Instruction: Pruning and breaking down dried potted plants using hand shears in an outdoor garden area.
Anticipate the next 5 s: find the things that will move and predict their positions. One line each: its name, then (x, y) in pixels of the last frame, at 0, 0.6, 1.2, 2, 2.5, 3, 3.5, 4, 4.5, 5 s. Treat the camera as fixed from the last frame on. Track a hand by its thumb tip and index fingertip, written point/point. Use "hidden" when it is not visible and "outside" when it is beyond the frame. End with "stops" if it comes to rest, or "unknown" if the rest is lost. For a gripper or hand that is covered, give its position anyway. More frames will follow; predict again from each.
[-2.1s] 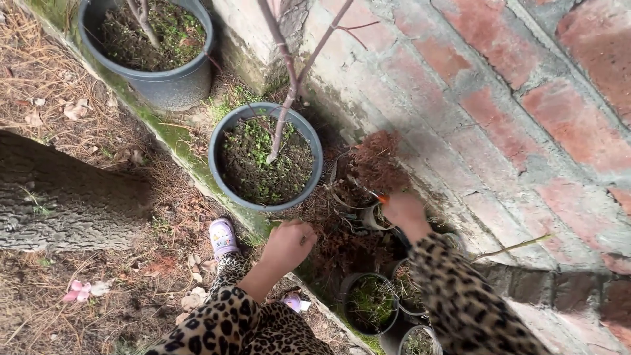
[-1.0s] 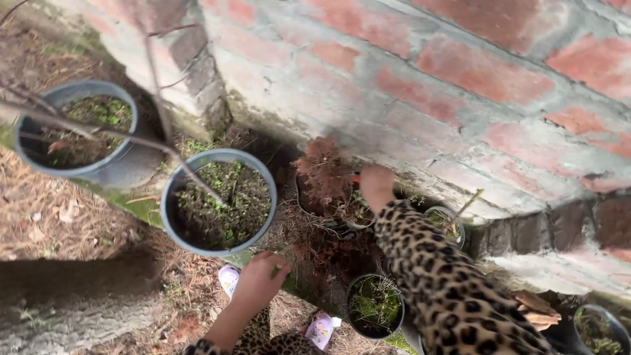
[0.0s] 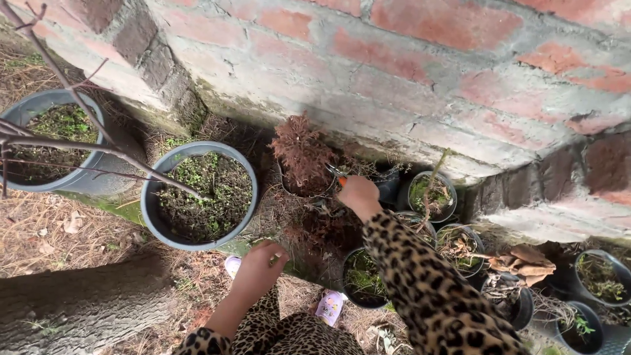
orange-handled pruning shears: (340, 179) (337, 258) (355, 294) (377, 319) (374, 305) (366, 262) (365, 255) (342, 223) (318, 229) (312, 209)
left hand: (288, 256)/(288, 257) (317, 236)/(301, 220) (348, 248)/(335, 214) (387, 257)/(372, 206) (368, 243)/(359, 214) (300, 189)/(300, 188) (304, 177)/(308, 182) (276, 185)/(281, 192) (294, 177)/(294, 182) (292, 178)/(296, 183)
right hand: (343, 196)/(348, 197) (328, 276)/(319, 276) (356, 326)/(326, 310) (376, 352)/(346, 335) (368, 333)/(343, 322) (360, 287)/(359, 282) (353, 280)/(357, 281) (334, 233)/(331, 235) (311, 239)/(304, 239) (304, 213)/(301, 215)

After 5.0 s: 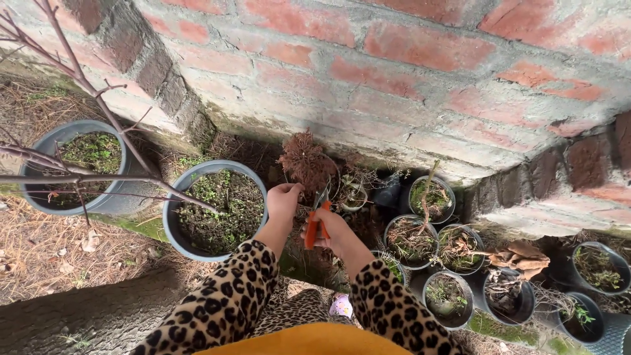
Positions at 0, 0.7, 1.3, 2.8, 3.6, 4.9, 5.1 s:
orange-handled pruning shears: (318, 214) (342, 213) (346, 190) (333, 201) (365, 231) (355, 186) (341, 168)
left hand: (298, 187)/(302, 191) (297, 190)/(297, 196) (293, 189)/(296, 192) (293, 176)/(301, 183) (287, 196)/(279, 199) (292, 175)/(289, 170) (285, 184)/(284, 176)
right hand: (312, 218)/(308, 220) (336, 229)/(338, 226) (339, 201)/(342, 211) (331, 214)/(329, 218) (358, 243)/(349, 242) (353, 209)/(350, 216) (353, 187)/(348, 187)

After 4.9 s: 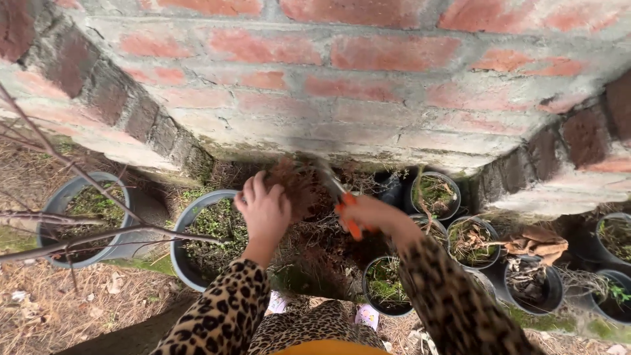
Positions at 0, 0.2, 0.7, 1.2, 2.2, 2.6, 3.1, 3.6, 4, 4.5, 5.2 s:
orange-handled pruning shears: (344, 200) (331, 182) (310, 173) (298, 175) (301, 180) (308, 176) (284, 175) (306, 186) (302, 172) (290, 182) (318, 217)
dried reddish-brown plant: (291, 186) (289, 189) (280, 195) (279, 201) (271, 203) (266, 205) (264, 208) stops
left hand: (282, 198)/(279, 193) (277, 208)/(275, 200) (267, 216)/(263, 204) (268, 220)/(267, 204) (258, 229)/(258, 210) (252, 233)/(251, 215) (249, 237)/(250, 217) stops
right hand: (346, 224)/(345, 230) (346, 199)/(342, 199) (326, 180)/(323, 170) (313, 181)/(319, 185) (301, 191)/(311, 194) (307, 185)/(318, 191) (286, 186)/(302, 188) (308, 194)/(320, 196) (304, 182)/(316, 188) (290, 192)/(297, 191) (323, 237)/(328, 229)

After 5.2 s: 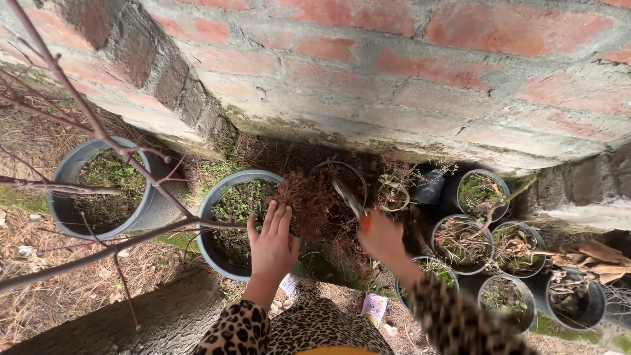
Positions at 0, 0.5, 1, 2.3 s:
orange-handled pruning shears: (359, 212) (345, 224) (365, 222) outside
left hand: (288, 233)/(290, 209) (291, 231)/(294, 208) (300, 224)/(304, 199) outside
right hand: (365, 235)/(368, 225) (343, 239)/(359, 221) (362, 231)/(364, 239) outside

